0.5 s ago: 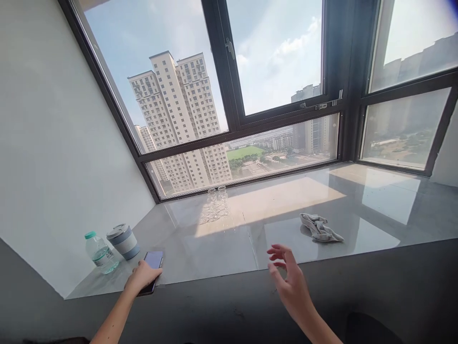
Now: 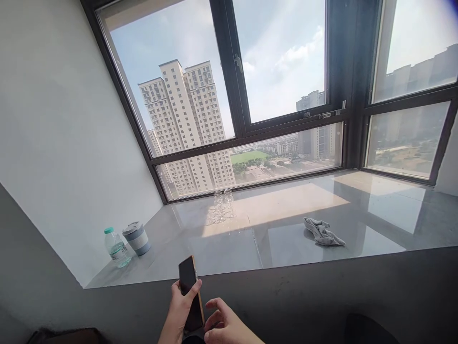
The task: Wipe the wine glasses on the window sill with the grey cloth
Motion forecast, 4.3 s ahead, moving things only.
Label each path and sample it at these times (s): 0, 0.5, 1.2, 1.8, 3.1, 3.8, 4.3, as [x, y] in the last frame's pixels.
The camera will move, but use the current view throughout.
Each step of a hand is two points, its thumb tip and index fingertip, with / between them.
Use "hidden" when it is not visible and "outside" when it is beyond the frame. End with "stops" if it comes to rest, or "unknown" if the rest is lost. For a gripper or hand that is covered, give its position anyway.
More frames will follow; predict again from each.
smartphone: [190, 291] [218, 285] [183, 339] outside outside stops
left hand: [198, 277]/[187, 280] [200, 270]/[208, 261] [162, 324]/[173, 309] outside outside stops
right hand: [206, 341]/[204, 310] [219, 304]/[221, 279] outside/[189, 338] outside outside outside outside

